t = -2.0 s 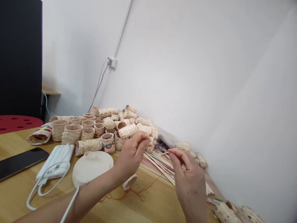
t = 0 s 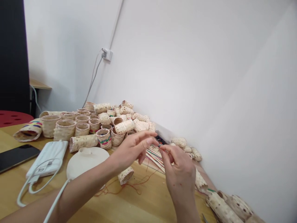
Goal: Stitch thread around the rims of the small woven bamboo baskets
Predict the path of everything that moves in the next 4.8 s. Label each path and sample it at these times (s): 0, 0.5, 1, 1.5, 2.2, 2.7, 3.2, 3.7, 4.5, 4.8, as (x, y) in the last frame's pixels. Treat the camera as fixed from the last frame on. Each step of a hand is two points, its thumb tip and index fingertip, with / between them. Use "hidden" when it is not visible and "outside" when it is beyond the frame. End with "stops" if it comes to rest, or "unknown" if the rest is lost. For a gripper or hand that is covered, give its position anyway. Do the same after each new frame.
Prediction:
small sewing needle: (159, 146) (163, 148) (168, 151) (170, 152) (170, 152) (165, 148) (159, 151) (166, 151) (176, 148) (179, 148)
left hand: (152, 138)/(155, 134) (155, 145)/(156, 152) (150, 142)/(153, 146) (146, 140)/(149, 142) (142, 130)/(142, 135) (140, 128)/(142, 131) (156, 154)/(159, 153) (157, 156)/(155, 159) (153, 148)/(157, 144) (154, 153)/(156, 151)
right hand: (163, 149)/(159, 150) (167, 150)/(167, 144) (172, 154)/(169, 148) (174, 153)/(171, 156) (175, 152)/(173, 145) (172, 151)/(167, 150) (164, 154)/(163, 159) (172, 152)/(170, 156) (179, 149)/(177, 153) (181, 149)/(180, 152)

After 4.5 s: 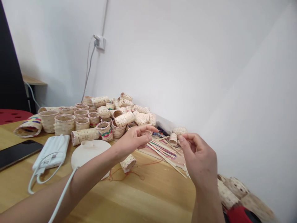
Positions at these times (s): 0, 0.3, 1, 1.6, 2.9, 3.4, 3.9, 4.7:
thin red thread: (153, 163) (155, 164) (158, 165) (153, 162) (158, 158) (155, 160) (148, 160) (154, 163)
small sewing needle: (178, 136) (181, 136) (175, 136) (157, 138) (171, 135) (164, 139) (157, 141) (163, 146)
left hand: (155, 136)/(159, 133) (156, 142)/(158, 140) (160, 139)/(155, 143) (156, 137)/(153, 143) (154, 130)/(151, 136) (154, 134)/(158, 131) (157, 142)/(159, 145) (146, 134)/(150, 133)
right hand: (182, 136)/(180, 141) (184, 136)/(183, 140) (180, 137)/(177, 132) (161, 140)/(157, 141) (176, 136)/(171, 137) (168, 140)/(164, 145) (160, 142)/(159, 150) (167, 145)/(165, 151)

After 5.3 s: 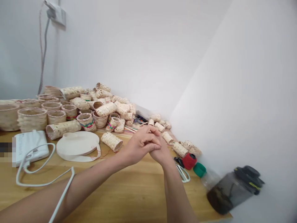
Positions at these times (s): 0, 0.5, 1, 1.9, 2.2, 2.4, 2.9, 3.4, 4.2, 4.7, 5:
thin red thread: (145, 148) (151, 163) (149, 167) (145, 174) (142, 168) (141, 171) (143, 167) (140, 153) (151, 167) (164, 175) (158, 171)
small sewing needle: hidden hidden hidden hidden hidden hidden hidden (160, 132) (189, 141) (178, 142) (182, 143)
left hand: (160, 141)/(160, 146) (143, 207)/(149, 163) (164, 176)/(165, 172) (155, 159)/(155, 166) (147, 158)/(148, 160) (149, 160)/(149, 163) (150, 162)/(146, 169) (142, 135)/(144, 139) (127, 167)/(130, 165) (171, 156)/(173, 160) (162, 152)/(163, 159)
right hand: (144, 139)/(140, 139) (155, 153)/(157, 160) (158, 154)/(158, 161) (154, 157)/(153, 162) (155, 155)/(153, 154) (151, 158)/(145, 160) (147, 156)/(146, 155) (160, 134)/(159, 133) (183, 147)/(182, 146) (172, 151)/(169, 149) (175, 148)/(172, 147)

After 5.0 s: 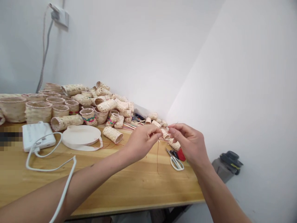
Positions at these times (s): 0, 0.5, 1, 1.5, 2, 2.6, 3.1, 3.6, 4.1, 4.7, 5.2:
thin red thread: (158, 147) (147, 140) (143, 150) (142, 150) (141, 152) (141, 154) (145, 167) (137, 164) (121, 171) (123, 172) (123, 173)
small sewing needle: (176, 125) (158, 132) (157, 136) (158, 139) (156, 142) (159, 141) (154, 140) (151, 143) (143, 149) stops
left hand: (161, 134)/(162, 139) (150, 127)/(148, 133) (140, 141)/(133, 147) (139, 151)/(135, 158) (135, 156)/(131, 164) (133, 164)/(129, 173) (153, 148)/(152, 145) (146, 142)/(150, 145) (141, 149)/(144, 152) (142, 151)/(141, 156) (144, 154)/(141, 157)
right hand: (171, 128)/(168, 129) (160, 131)/(158, 134) (159, 134)/(155, 135) (161, 136)/(160, 138) (160, 137)/(159, 140) (160, 139)/(159, 144) (156, 140)/(155, 141) (156, 142)/(153, 143) (147, 148)/(144, 148) (145, 149)/(142, 150) (147, 149)/(141, 150)

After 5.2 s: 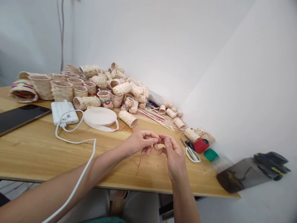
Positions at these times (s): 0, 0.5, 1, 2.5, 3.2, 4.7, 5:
thin red thread: (140, 157) (140, 157) (140, 159) (135, 163) (148, 143) (154, 150) (155, 150)
small sewing needle: (162, 138) (161, 137) (159, 138) hidden (156, 141) (156, 134) (157, 133)
left hand: (163, 141)/(159, 144) (156, 137)/(159, 138) (156, 137)/(161, 138) (156, 139)/(158, 143) (152, 129)/(151, 131) (158, 134)/(155, 135) (158, 135)/(157, 137)
right hand: (166, 136)/(158, 137) (165, 137)/(158, 137) (159, 138)/(156, 141) (156, 144)/(156, 150) (166, 145)/(165, 147) (157, 135)/(155, 132) (158, 132)/(159, 133)

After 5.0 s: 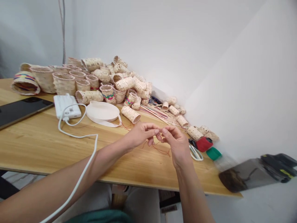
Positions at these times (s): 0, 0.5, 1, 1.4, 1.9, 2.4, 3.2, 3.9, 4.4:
thin red thread: (159, 147) (161, 147) (162, 146) (156, 136) (156, 136) (160, 138) (151, 121) (153, 118) (145, 133)
small sewing needle: (161, 130) (166, 133) (166, 133) (169, 134) (169, 131) (166, 133) (176, 133) (197, 133) (204, 140)
left hand: (163, 132)/(162, 135) (163, 136)/(160, 137) (160, 130)/(157, 131) (149, 115)/(144, 119) (153, 122)/(157, 112) (160, 130)/(160, 132) (145, 115)/(145, 116) (119, 99)/(120, 99) (111, 124)/(115, 114)
right hand: (163, 129)/(163, 130) (168, 128)/(168, 130) (168, 128)/(168, 129) (172, 128)/(172, 130) (171, 126)/(170, 129) (168, 127)/(168, 130) (179, 130)/(179, 134) (200, 131)/(198, 135) (208, 137)/(206, 142)

